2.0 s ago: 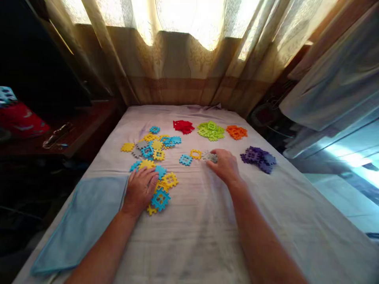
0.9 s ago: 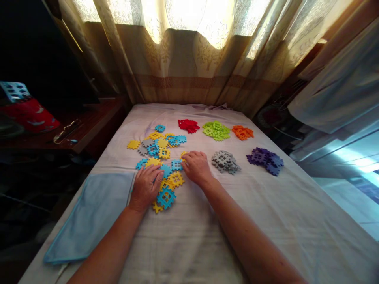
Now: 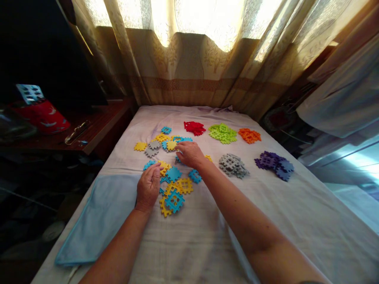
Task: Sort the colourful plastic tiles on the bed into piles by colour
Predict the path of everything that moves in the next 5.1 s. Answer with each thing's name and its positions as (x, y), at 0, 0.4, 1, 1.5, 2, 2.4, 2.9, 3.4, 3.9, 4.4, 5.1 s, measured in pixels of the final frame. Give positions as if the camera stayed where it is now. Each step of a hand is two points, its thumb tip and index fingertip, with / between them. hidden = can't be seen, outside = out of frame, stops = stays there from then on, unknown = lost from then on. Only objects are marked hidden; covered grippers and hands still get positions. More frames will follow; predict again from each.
grey plastic tile: hidden hidden (169, 148) (171, 150) (226, 155) hidden hidden hidden hidden hidden hidden
grey plastic tile: hidden hidden hidden hidden (182, 159) (182, 159) (182, 159) (182, 164) (200, 149) (233, 160) hidden
bunch of blue and yellow tiles: (180, 158) (186, 159) (186, 159) (186, 159) (186, 159) (186, 159) (187, 163) (190, 164) (196, 167) stops
right hand: (177, 153)/(174, 151) (176, 148)/(175, 149) (171, 152)/(169, 145) (169, 154)/(170, 147) (224, 155)/(225, 152) (208, 155)/(206, 150) (185, 166)/(186, 166) (181, 168)/(180, 160) (204, 148)/(202, 147) (240, 154)/(237, 153) (194, 160)/(189, 159)

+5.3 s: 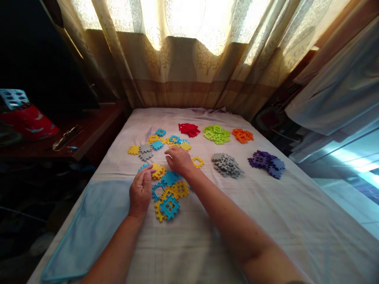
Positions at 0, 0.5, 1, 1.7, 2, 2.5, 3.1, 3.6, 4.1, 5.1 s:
grey openwork tile: (146, 148) (144, 149) (215, 145) (226, 159) hidden hidden hidden hidden hidden hidden
solid grey tile: (146, 155) (146, 155) (146, 155) (146, 155) (146, 155) (144, 154) (227, 159) hidden hidden hidden
pile of grey tiles: (227, 166) (227, 166) (227, 166) (227, 166) (227, 166) (227, 166) (227, 166) (224, 159) (227, 151) (229, 154)
left hand: (148, 172)/(154, 171) (140, 172)/(149, 171) (143, 172)/(150, 171) (138, 171)/(147, 170) (133, 171)/(143, 171) (133, 171)/(143, 170) (137, 171)/(146, 171) (139, 171)/(146, 171) (140, 171)/(147, 171) (166, 149)/(159, 136)
right hand: (167, 157)/(164, 155) (144, 153)/(143, 148) (212, 147)/(216, 142) (220, 156)/(218, 156) (162, 159)/(163, 158) (142, 159)/(148, 152) (223, 162)/(227, 156) (215, 163)/(214, 154) (220, 152)/(221, 145) (183, 144)/(182, 140)

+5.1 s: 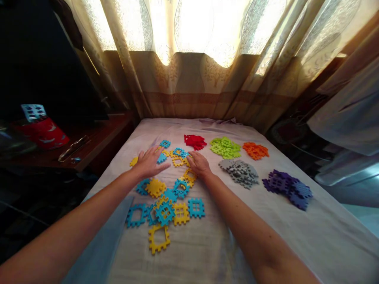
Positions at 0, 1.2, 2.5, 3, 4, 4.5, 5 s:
yellow frame tile: (191, 174) (201, 192) hidden (232, 197) stops
cluster of blue and yellow tiles: (160, 154) (159, 169) (158, 174) stops
blue lattice tile: (165, 213) (165, 213) (164, 214) (141, 196) (142, 195) (138, 199) (138, 199)
solid yellow tile: (156, 188) (156, 188) (160, 197) (157, 199) stops
left hand: (169, 164)/(164, 148) (159, 171)/(156, 165) (165, 224)/(163, 205) (144, 202)/(139, 186) (141, 199)/(139, 187) (184, 227)/(185, 209) (184, 228)/(186, 218)
right hand: (188, 158)/(188, 153) (210, 193)/(203, 185) (218, 199)/(216, 193) (158, 222)/(167, 209) (203, 219)/(207, 205) (199, 234)/(202, 216) (200, 233)/(204, 218)

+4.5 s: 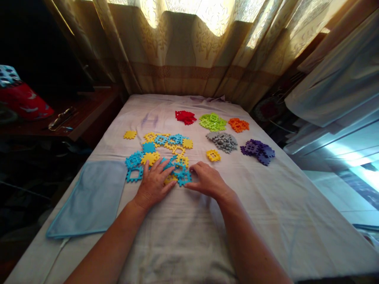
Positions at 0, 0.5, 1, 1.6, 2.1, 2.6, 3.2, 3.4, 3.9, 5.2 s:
yellow lattice tile: (182, 161) (182, 161) (183, 160) (213, 153) (213, 157) (213, 159) (213, 159) hidden hidden hidden
yellow lattice tile: (171, 180) (171, 180) (171, 180) (171, 180) (171, 180) (168, 178) (168, 179) (195, 158) (213, 158) hidden
yellow frame tile: (155, 188) (155, 188) (155, 188) (155, 188) (155, 188) (155, 188) (155, 188) (155, 188) (154, 187) (206, 153)
left hand: (174, 181)/(175, 168) (175, 180)/(176, 175) (129, 161)/(131, 158) (131, 160)/(131, 156) (141, 161)/(143, 159) (146, 163)/(148, 163) (147, 163)/(148, 163) (152, 168)/(152, 169) (154, 195)/(155, 177) (155, 177)/(155, 174)
right hand: (186, 184)/(189, 173) (187, 184)/(190, 174) (184, 167)/(184, 156) (211, 155)/(214, 149) (212, 163)/(210, 154) (171, 183)/(169, 174) (170, 185)/(170, 174) (193, 164)/(194, 154) (217, 161)/(220, 155) (208, 159)/(207, 159)

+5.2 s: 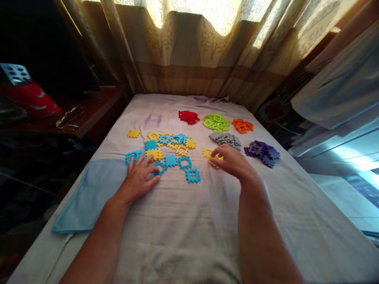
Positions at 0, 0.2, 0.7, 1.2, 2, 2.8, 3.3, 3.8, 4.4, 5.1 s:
yellow frame tile: (209, 154) (223, 158) (216, 158) hidden hidden hidden hidden hidden hidden hidden
solid yellow tile: (154, 155) (154, 155) (154, 155) (164, 161) (212, 151) hidden hidden hidden hidden hidden
yellow openwork tile: hidden hidden hidden hidden (156, 155) (164, 160) (163, 161) (223, 147) hidden hidden
left hand: (157, 176)/(158, 173) (160, 174)/(159, 176) (153, 164)/(152, 154) (158, 167)/(158, 157) (157, 165)/(155, 155) (164, 169)/(165, 165) (160, 167)/(159, 158) (158, 166)/(160, 158) stops
right hand: (211, 160)/(210, 160) (227, 160)/(227, 161) (212, 159)/(211, 160) (177, 167)/(173, 156) (208, 158)/(212, 149) (193, 155)/(191, 150) (164, 165)/(161, 160) (222, 150)/(225, 148) (208, 147)/(208, 142) (198, 145)/(200, 143)

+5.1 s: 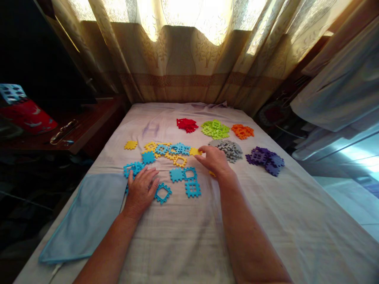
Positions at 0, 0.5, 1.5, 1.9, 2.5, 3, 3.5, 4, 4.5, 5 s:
solid yellow tile: (194, 151) (219, 166) hidden hidden hidden hidden hidden hidden hidden hidden
yellow frame tile: (180, 162) (180, 162) (193, 158) (209, 163) hidden hidden hidden hidden hidden hidden
bunch of blue tiles: (180, 149) (180, 149) (180, 149) (180, 149) (177, 151) (175, 163) (171, 168) stops
yellow openwork tile: (172, 156) (172, 156) (172, 156) (172, 156) (172, 156) (172, 156) (169, 158) (185, 151) (209, 163) hidden
pile of yellow tiles: (213, 173) (213, 173) (213, 173) (213, 173) (213, 173) (213, 173) (213, 173) (213, 173) (213, 173) (206, 165)
right hand: (197, 155)/(199, 152) (213, 160)/(215, 157) (199, 155)/(196, 153) (212, 153)/(211, 153) (181, 152)/(183, 149) (181, 159)/(183, 159) (167, 158)/(174, 156) (181, 155)/(189, 152) (210, 159)/(214, 151) (207, 170)/(213, 155)

